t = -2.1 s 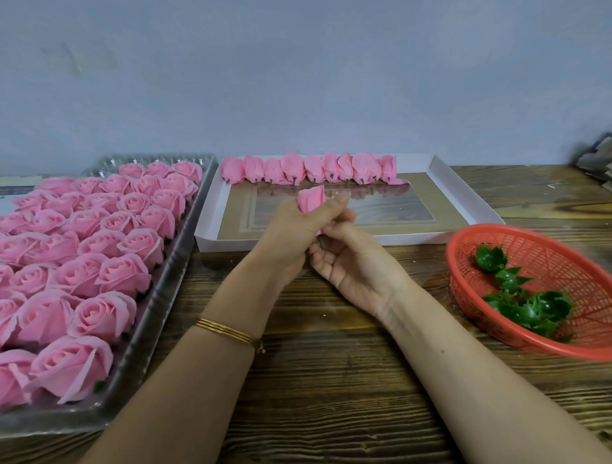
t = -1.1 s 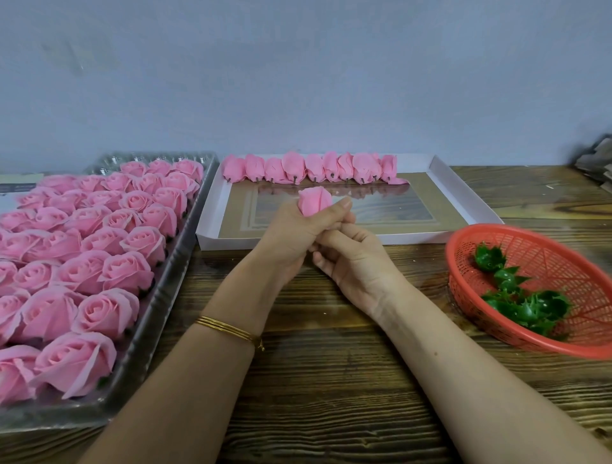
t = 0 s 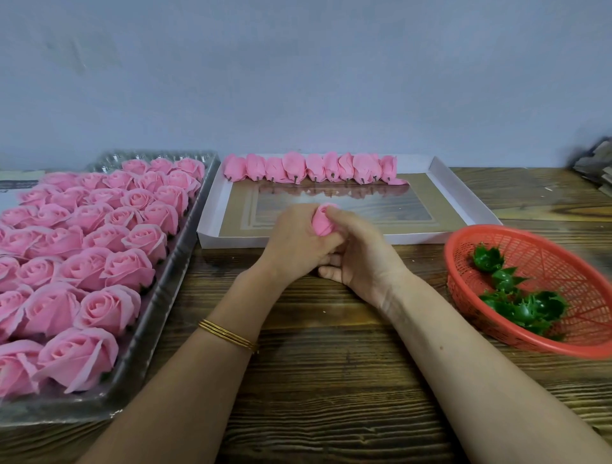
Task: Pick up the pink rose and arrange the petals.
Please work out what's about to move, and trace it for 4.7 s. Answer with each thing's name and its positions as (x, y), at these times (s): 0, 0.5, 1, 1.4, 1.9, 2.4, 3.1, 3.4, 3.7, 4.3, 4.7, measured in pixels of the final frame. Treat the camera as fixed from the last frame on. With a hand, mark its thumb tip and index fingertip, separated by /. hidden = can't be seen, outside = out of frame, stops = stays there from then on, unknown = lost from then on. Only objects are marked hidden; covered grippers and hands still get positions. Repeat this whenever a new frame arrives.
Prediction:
pink rose: (323, 220) (326, 225) (324, 218) (312, 205) (312, 205) (305, 204) (310, 204) (312, 204) (313, 203) (302, 200) (283, 193)
left hand: (346, 227)/(336, 237) (347, 235)/(337, 242) (353, 216)/(331, 230) (347, 198)/(335, 215) (355, 199)/(335, 218) (343, 196)/(337, 213) (354, 197)/(346, 217) (356, 202)/(352, 223) (352, 203)/(350, 233) (338, 190)/(337, 219) (313, 177)/(316, 202)
right hand: (322, 211)/(309, 229) (321, 221)/(312, 222) (350, 217)/(321, 214) (307, 250)/(308, 226) (307, 246)/(309, 227) (310, 241)/(307, 226) (308, 239)/(308, 234) (310, 237)/(313, 236) (315, 233)/(316, 222) (306, 228)/(306, 236) (318, 227)/(316, 233)

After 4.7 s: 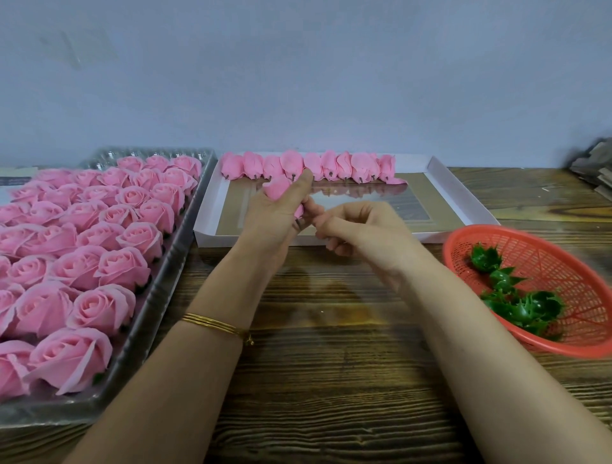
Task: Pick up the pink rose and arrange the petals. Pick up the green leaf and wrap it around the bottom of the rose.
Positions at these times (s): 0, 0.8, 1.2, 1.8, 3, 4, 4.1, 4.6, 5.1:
pink rose: (281, 191) (285, 195) (288, 196) (292, 198) stops
green plastic leaf calyx: (485, 259) (485, 259) (485, 259) (483, 266) (497, 240) (488, 241) (486, 240) (490, 220) (403, 206)
left hand: (311, 175)/(314, 201) (315, 179)/(311, 202) (320, 179)/(315, 204) (324, 186)/(319, 206) (328, 188)/(329, 211) (328, 191)/(322, 209) (329, 190)/(323, 209) (330, 190)/(327, 214) (329, 188)/(324, 210)
right hand: (316, 226)/(315, 232) (488, 201)/(494, 201) (475, 247)/(496, 251) (492, 269)/(498, 264) (483, 233)/(481, 244) (466, 250)/(465, 238) (470, 251)/(466, 237) (471, 235)/(473, 221) (423, 226)/(393, 192)

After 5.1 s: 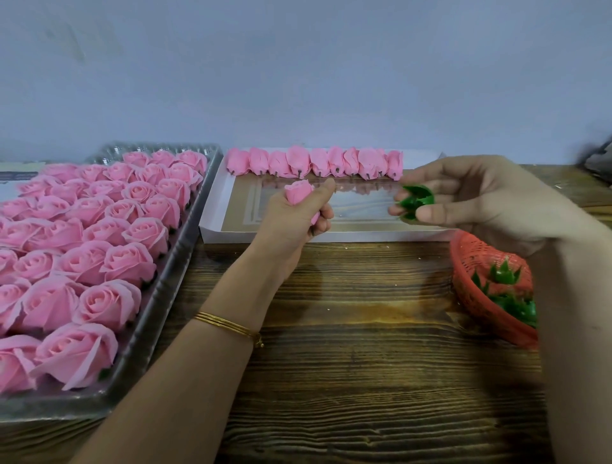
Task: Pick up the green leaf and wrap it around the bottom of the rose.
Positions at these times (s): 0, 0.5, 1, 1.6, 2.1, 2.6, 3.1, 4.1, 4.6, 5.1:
green plastic leaf calyx: (416, 202) (347, 234) (347, 238) (323, 237) (320, 232) (317, 227) (317, 225) (321, 220) stops
left hand: (337, 184)/(332, 206) (329, 180)/(324, 201) (324, 177)/(320, 198) (331, 174)/(332, 205) (338, 184)/(340, 213) (334, 179)/(342, 206) (334, 180)/(344, 208) (336, 176)/(354, 196) (334, 177)/(353, 195) (331, 170)/(355, 190)
right hand: (435, 224)/(403, 188) (349, 239)/(328, 227) (350, 245)/(322, 240) (324, 242)/(311, 222) (320, 251)/(299, 215) (316, 242)/(307, 219) (318, 234)/(309, 218) (316, 232)/(320, 209) (324, 220)/(313, 211) (325, 220)/(315, 212)

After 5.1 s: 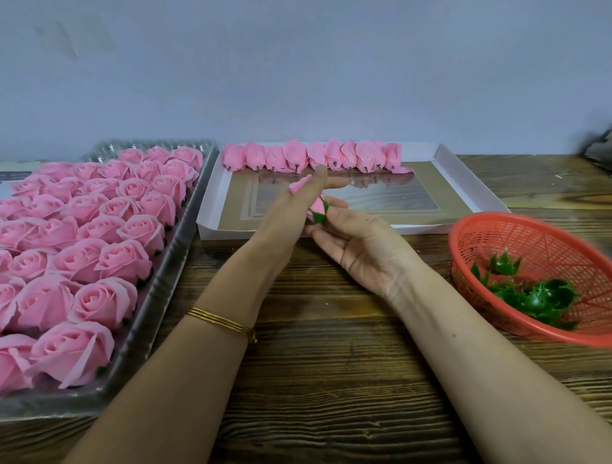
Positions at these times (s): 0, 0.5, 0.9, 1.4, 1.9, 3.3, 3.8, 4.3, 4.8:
pink rose: (306, 191) (309, 193) (309, 193) (311, 196) (315, 195) (320, 196) (317, 197) (332, 206) (335, 218)
left hand: (327, 163)/(351, 183) (331, 167)/(358, 183) (329, 170)/(358, 183) (334, 172)/(358, 190) (346, 184)/(345, 201) (355, 206)/(348, 206) (357, 206)/(355, 212) (364, 211)/(359, 220) (359, 226)/(367, 226)
right hand: (322, 213)/(312, 206) (319, 220)/(314, 202) (323, 225)/(321, 207) (319, 227)/(315, 205) (317, 230)/(316, 210) (321, 229)/(345, 199) (319, 234)/(337, 189) (346, 175)/(339, 178) (322, 190)/(323, 204)

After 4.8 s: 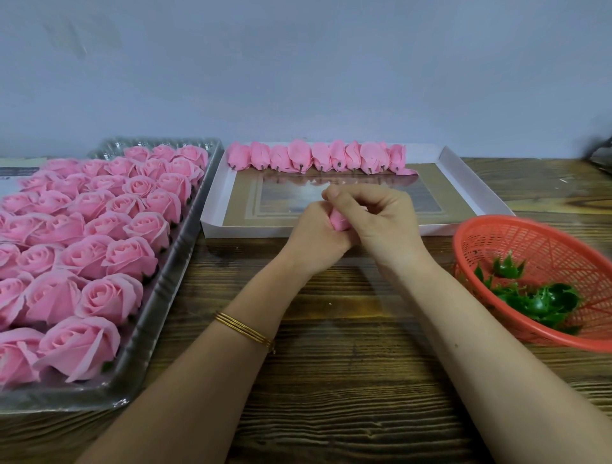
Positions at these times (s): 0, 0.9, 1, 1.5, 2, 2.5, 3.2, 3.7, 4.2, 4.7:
pink rose: (339, 218) (339, 206) (338, 206) (335, 208) (347, 220) (346, 214) (348, 224) (347, 227) (345, 227) (344, 219)
left hand: (363, 227)/(371, 227) (352, 212)/(358, 221) (348, 213)/(355, 223) (365, 223)/(371, 221) (379, 251)/(379, 239) (375, 253)/(363, 241) (374, 255)/(370, 243) (372, 258)/(372, 247) (372, 256)/(374, 239) (370, 253)/(365, 241)
right hand: (327, 190)/(328, 204) (315, 207)/(319, 186) (315, 207)/(316, 192) (350, 177)/(339, 175) (347, 190)/(328, 202) (330, 230)/(317, 209) (335, 209)/(340, 203) (332, 215)/(332, 208) (329, 217)/(330, 214) (330, 218)/(322, 208)

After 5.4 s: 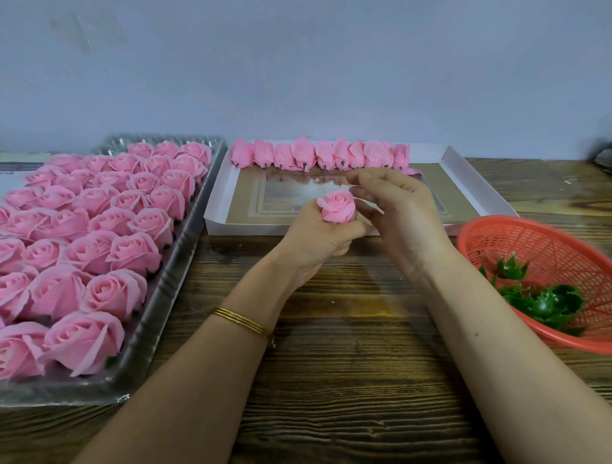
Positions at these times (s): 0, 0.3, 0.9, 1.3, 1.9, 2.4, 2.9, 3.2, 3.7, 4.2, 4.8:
pink rose: (337, 207) (339, 210) (342, 212) (343, 213) (338, 215) (342, 215) (343, 212) (338, 212) (332, 207) (346, 219) (346, 219)
left hand: (366, 234)/(352, 232) (364, 234)/(364, 220) (371, 239)/(371, 233) (371, 239)/(373, 230) (375, 237)/(379, 220) (373, 231)/(375, 201) (365, 229)/(374, 214) (368, 232)/(366, 222) (365, 230)/(367, 223) (372, 242)/(375, 227) (366, 237)/(371, 218)
right hand: (357, 182)/(350, 181) (344, 187)/(345, 203) (348, 186)/(341, 209) (345, 190)/(349, 211) (333, 186)/(332, 196) (323, 205)/(327, 203) (313, 215)/(325, 204) (337, 186)/(339, 189) (339, 208)/(336, 193) (343, 187)/(336, 198) (325, 199)/(315, 204)

